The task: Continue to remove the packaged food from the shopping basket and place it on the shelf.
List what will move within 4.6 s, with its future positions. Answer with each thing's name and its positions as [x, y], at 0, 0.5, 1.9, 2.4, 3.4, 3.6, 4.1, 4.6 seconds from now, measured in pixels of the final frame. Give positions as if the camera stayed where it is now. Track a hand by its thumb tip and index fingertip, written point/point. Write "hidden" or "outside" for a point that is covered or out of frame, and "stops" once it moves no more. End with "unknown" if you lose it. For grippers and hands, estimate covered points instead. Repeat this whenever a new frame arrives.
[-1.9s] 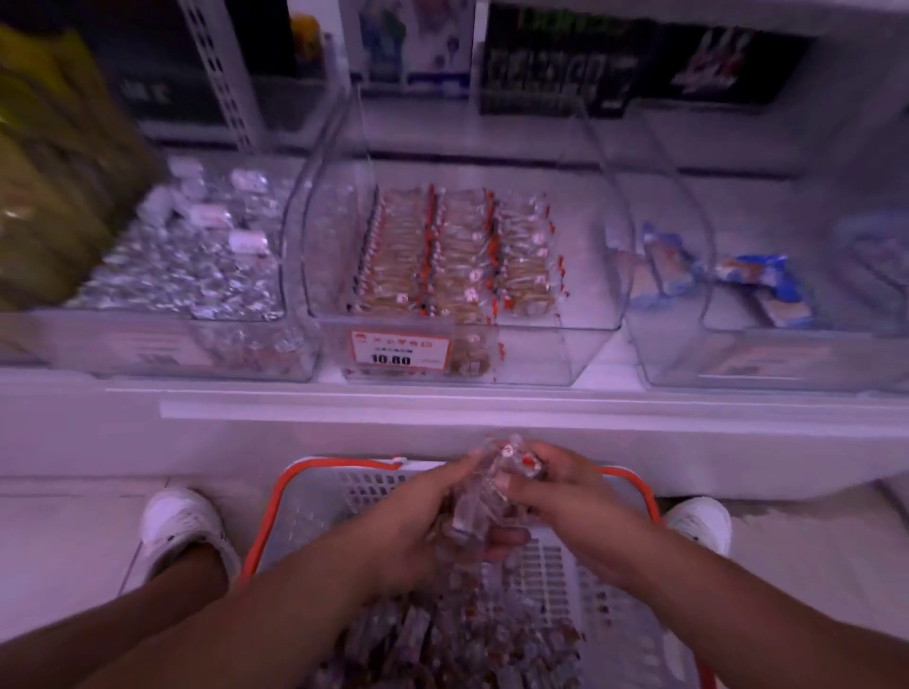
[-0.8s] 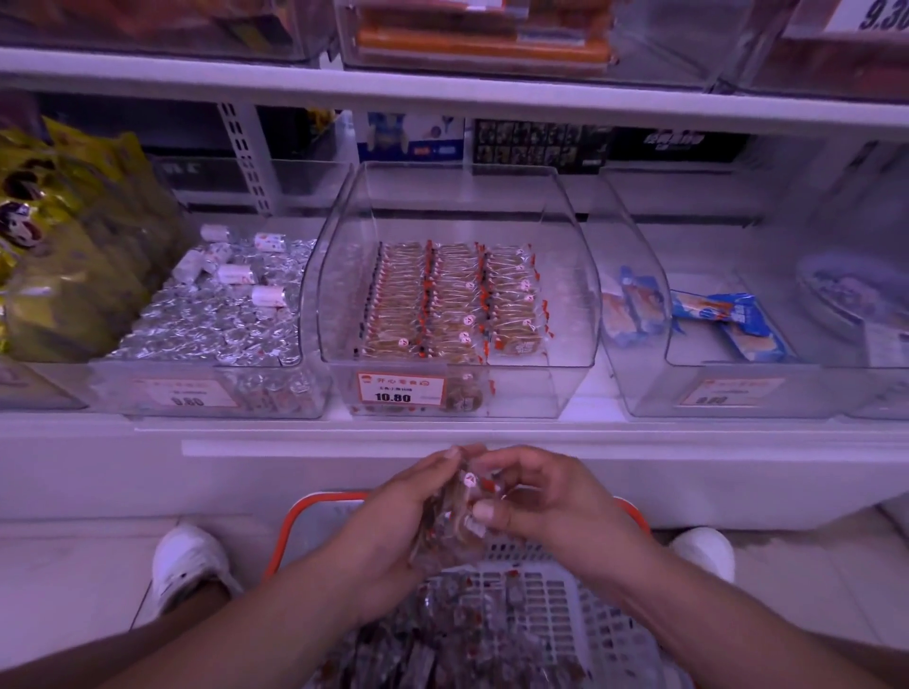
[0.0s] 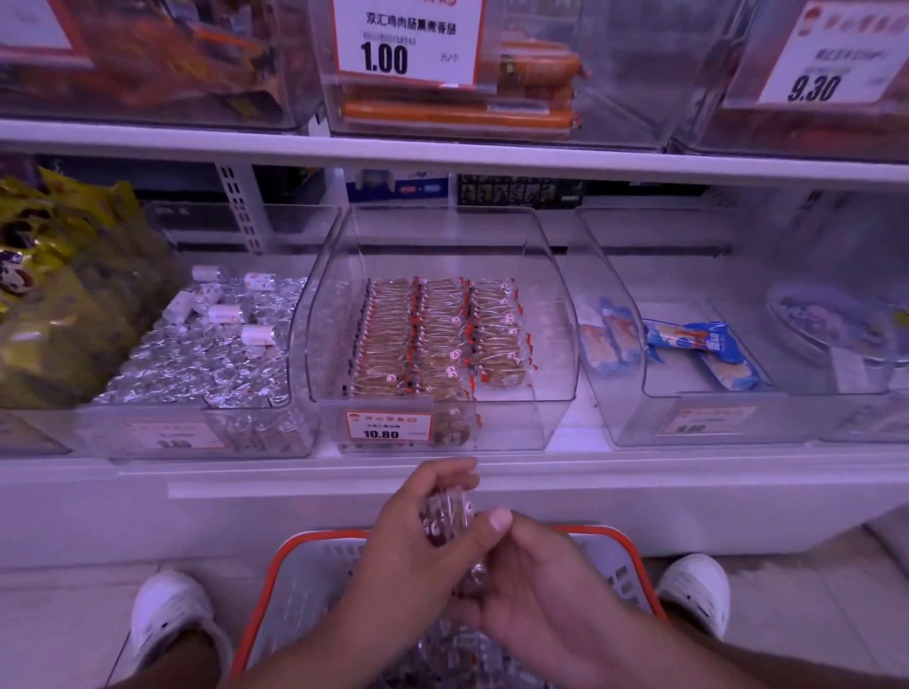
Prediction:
bunch of clear-wrapped brown snack packets: [452, 528] [499, 417] [512, 390] [513, 393] [510, 386] [510, 388] [507, 402] [507, 402]
left hand: [503, 519]/[481, 467] [519, 453]/[528, 406] [513, 415]/[529, 363] [510, 406]/[507, 387] [505, 405]/[521, 366] [501, 404]/[521, 366] [533, 370]/[527, 341] [417, 683]/[421, 635]
right hand: [465, 515]/[413, 512] [513, 421]/[475, 412] [643, 352]/[633, 329] [634, 357]/[630, 330] [621, 366]/[623, 339] [610, 378]/[612, 351] [600, 400]/[593, 376] outside/[540, 687]

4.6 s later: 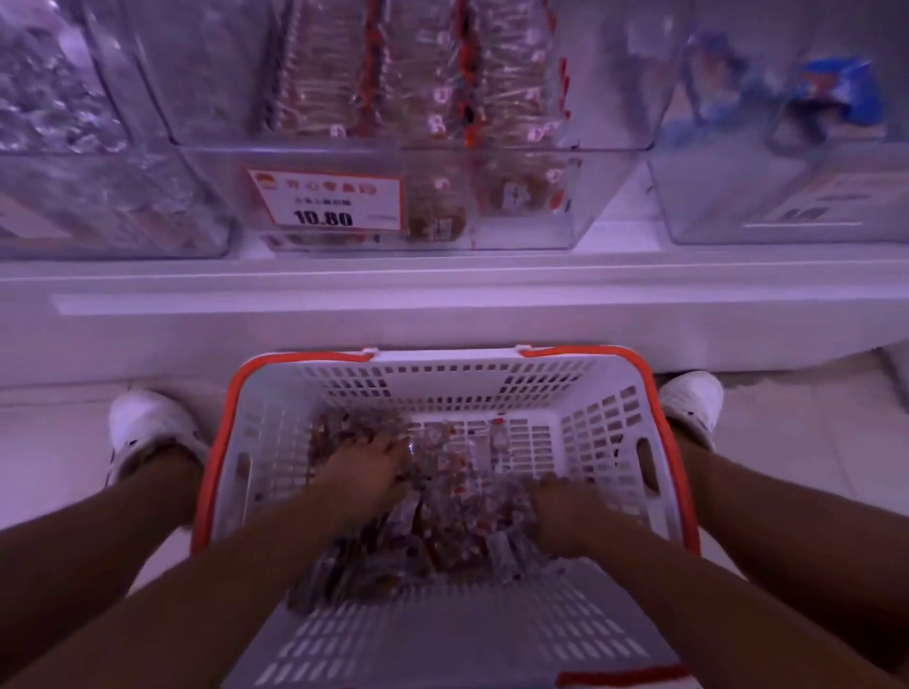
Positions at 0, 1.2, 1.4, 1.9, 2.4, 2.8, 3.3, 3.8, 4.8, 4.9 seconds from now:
bunch of clear-wrapped brown snack packets: hidden [488, 476] [475, 442] [483, 372] [449, 378] [449, 329] [436, 353] [414, 324] [443, 281] [456, 260]
left hand: [406, 486]/[409, 446] [465, 497]/[456, 489] [450, 437]/[437, 444] [449, 361]/[444, 355] [410, 269]/[472, 351] [416, 301]/[432, 314] [441, 316]/[445, 311] [485, 332]/[460, 293] [501, 337]/[453, 216] [498, 320]/[457, 208]
right hand: [524, 519]/[525, 484] [508, 458]/[516, 462] [499, 434]/[505, 431] [553, 360]/[515, 338] [468, 347]/[445, 345] [505, 285]/[468, 276] [459, 329]/[479, 291] [471, 311]/[454, 280] [446, 298]/[382, 287] [449, 279]/[394, 266]

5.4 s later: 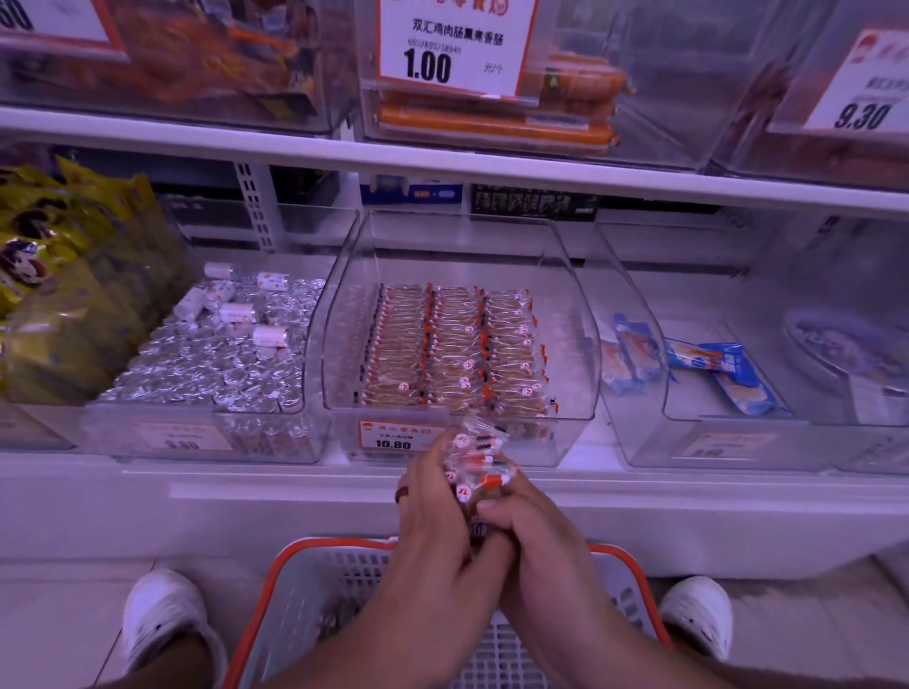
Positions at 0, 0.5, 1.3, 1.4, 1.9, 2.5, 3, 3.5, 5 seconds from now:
bunch of clear-wrapped brown snack packets: [477, 472] [514, 368] [532, 418] [534, 418] [534, 422] [535, 432] [532, 423] stops
left hand: [498, 530]/[478, 426] [510, 408]/[521, 332] [526, 415]/[535, 402] [532, 413]/[537, 404] [534, 411]/[519, 416] [570, 415]/[540, 435] [537, 406]/[518, 420] [530, 416]/[531, 408] [523, 416]/[518, 394]
right hand: [475, 516]/[438, 456] [575, 418]/[546, 366] [679, 367]/[644, 350] [672, 367]/[637, 352] [657, 368]/[626, 356] [638, 375]/[612, 362] [623, 382]/[612, 367] [619, 382]/[607, 369] [612, 393]/[603, 374]

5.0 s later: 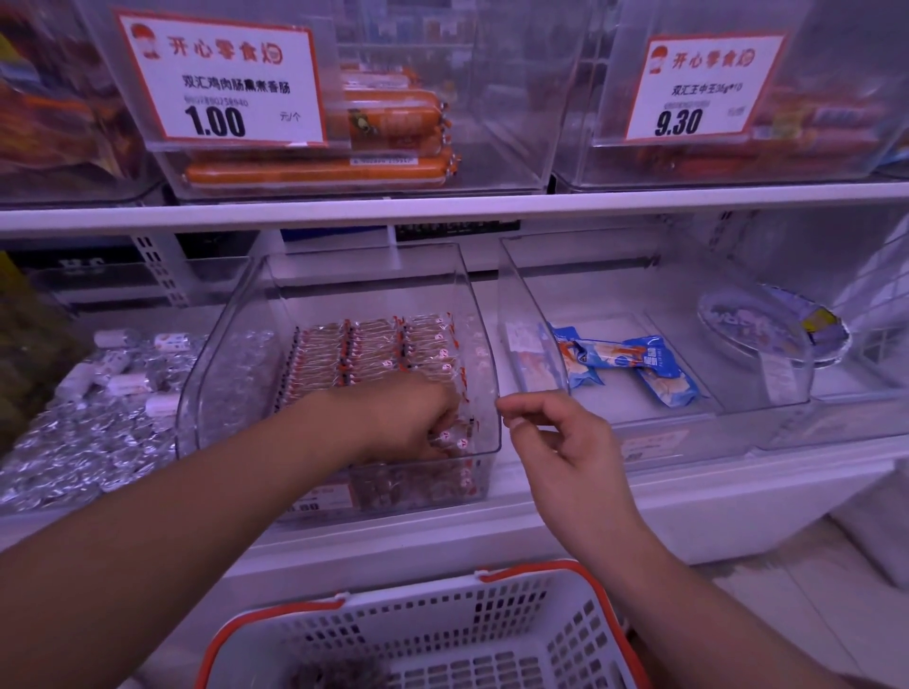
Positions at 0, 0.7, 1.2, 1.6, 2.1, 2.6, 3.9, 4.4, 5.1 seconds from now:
bunch of clear-wrapped brown snack packets: [452, 457] [451, 464] [439, 473] [439, 473] [439, 473] [439, 473] [442, 454] [456, 450] [450, 444]
single clear-wrapped brown snack packet: hidden [451, 431] [448, 428] [383, 387] [364, 327] [317, 314] [316, 322] stops
left hand: [444, 449]/[435, 427] [449, 451]/[445, 428] [445, 439]/[427, 418] [389, 407]/[367, 392] [219, 425]/[213, 372] [215, 432]/[207, 366] [438, 434]/[455, 434] [429, 444]/[419, 450] [427, 446]/[407, 447]
right hand: [513, 418]/[495, 403] [515, 419]/[495, 408] [504, 435]/[469, 414] [414, 430]/[402, 376] [355, 328]/[355, 315] [330, 304]/[342, 295] [511, 392]/[491, 384] [504, 396]/[481, 393] [501, 400]/[481, 398]

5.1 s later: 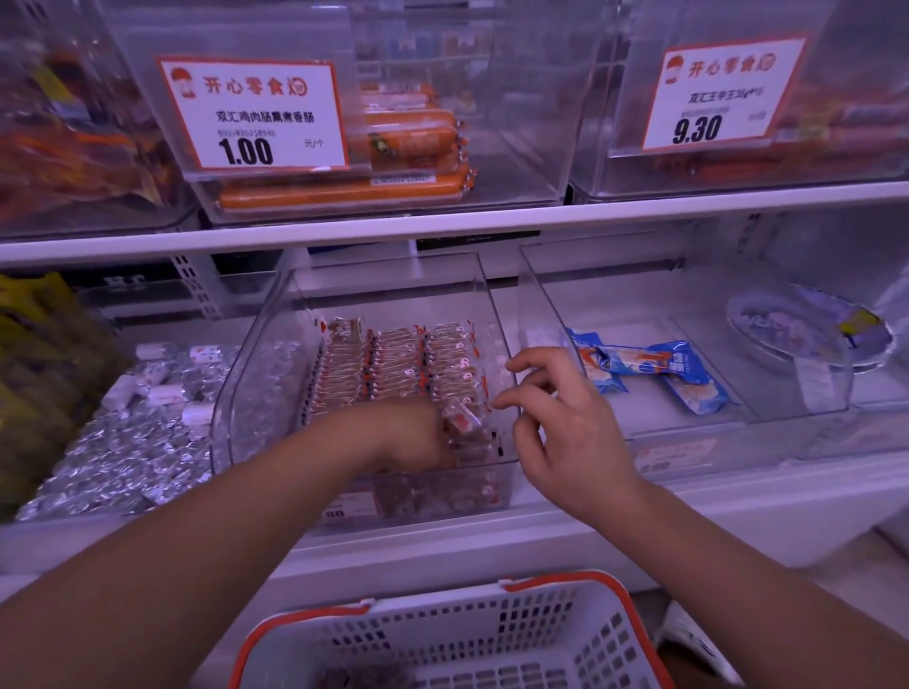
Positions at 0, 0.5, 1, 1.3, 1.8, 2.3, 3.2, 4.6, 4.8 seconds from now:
bunch of clear-wrapped brown snack packets: [472, 452] [467, 464] [470, 469] [465, 477] stops
small bunch of clear-wrapped snack packets: hidden hidden hidden hidden hidden hidden outside [325, 474] [321, 335]
left hand: [449, 454]/[429, 455] [473, 454]/[474, 441] [473, 446]/[488, 437] [392, 486]/[408, 484] outside outside outside [191, 482]/[214, 424] [175, 434]/[174, 400]
right hand: [521, 408]/[501, 407] [521, 408]/[501, 406] [523, 410]/[502, 407] [539, 503]/[508, 502] outside outside outside [301, 488]/[308, 458] [306, 350]/[301, 334]

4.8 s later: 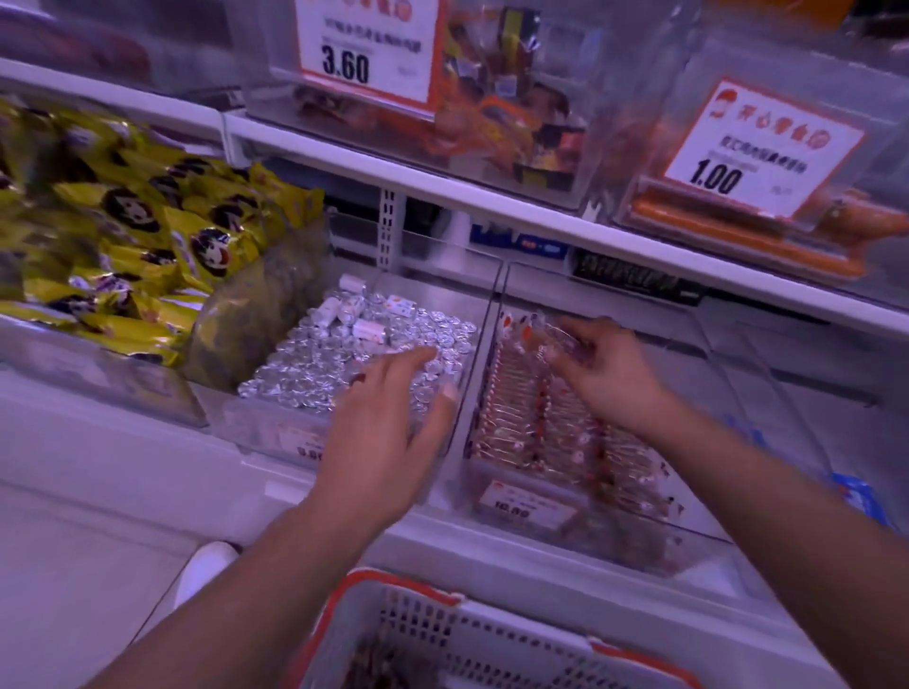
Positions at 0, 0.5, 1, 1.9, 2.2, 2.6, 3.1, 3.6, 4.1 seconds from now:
small bunch of clear-wrapped snack packets: [551, 338] [525, 331] [520, 331] [520, 334] [520, 331] [527, 328] stops
left hand: [448, 385]/[439, 351] [461, 401]/[460, 373] [462, 401]/[465, 388] [462, 403]/[465, 392] [462, 401]/[465, 390] [466, 407]/[464, 361] outside outside/[386, 666] outside/[359, 672]
right hand: [542, 348]/[537, 331] [525, 341]/[530, 320] [522, 344]/[524, 325] [530, 349]/[537, 314] [529, 336]/[535, 310] [559, 342]/[565, 306] outside outside/[410, 686] outside

